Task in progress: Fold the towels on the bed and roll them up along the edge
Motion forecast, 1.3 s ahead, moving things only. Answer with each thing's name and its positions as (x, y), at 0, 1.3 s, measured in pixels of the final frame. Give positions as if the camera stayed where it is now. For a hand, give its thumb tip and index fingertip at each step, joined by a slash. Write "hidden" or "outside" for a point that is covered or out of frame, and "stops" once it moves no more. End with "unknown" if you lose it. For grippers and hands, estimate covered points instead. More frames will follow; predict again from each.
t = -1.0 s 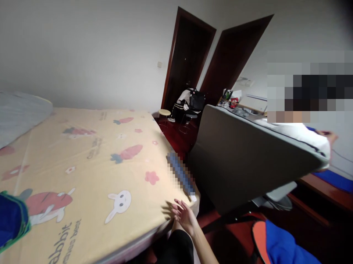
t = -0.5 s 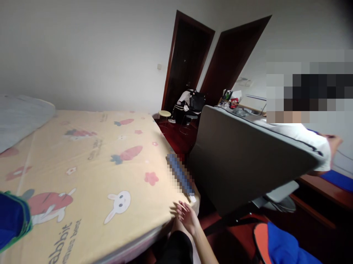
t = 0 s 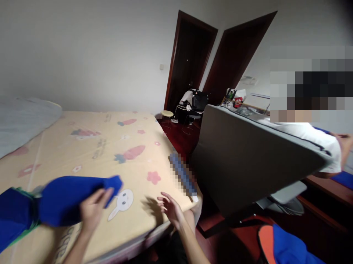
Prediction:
blue towel: (74, 198) (127, 206)
left hand: (123, 194)/(120, 195) (143, 209)/(141, 208)
right hand: (168, 196)/(162, 194) (155, 204)/(153, 207)

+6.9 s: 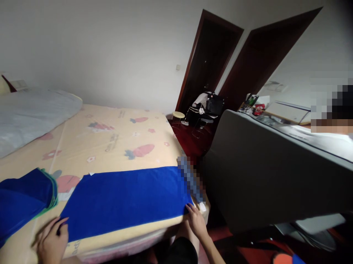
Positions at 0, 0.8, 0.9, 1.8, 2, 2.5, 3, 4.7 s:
left hand: (64, 223)/(64, 214) (142, 203)/(144, 192) (141, 204)/(143, 193) (105, 180)/(102, 174) (94, 179)/(90, 173) (131, 179)/(131, 172) unknown
right hand: (192, 215)/(186, 204) (148, 204)/(145, 193) (146, 204)/(145, 192) (166, 175)/(169, 169) (172, 173)/(177, 168) (149, 178)/(150, 170) (171, 172)/(175, 166) (163, 206)/(163, 194)

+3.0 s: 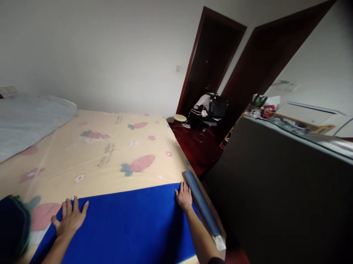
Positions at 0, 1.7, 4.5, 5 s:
blue towel: (130, 226) (130, 226) (135, 220) (140, 205)
right hand: (175, 190)/(179, 183) (167, 245)/(167, 226) unknown

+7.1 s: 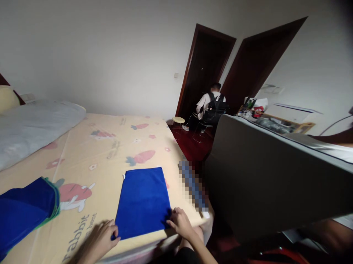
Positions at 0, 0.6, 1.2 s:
left hand: (118, 234)/(118, 235) (131, 229)/(132, 213) (131, 226)/(131, 211)

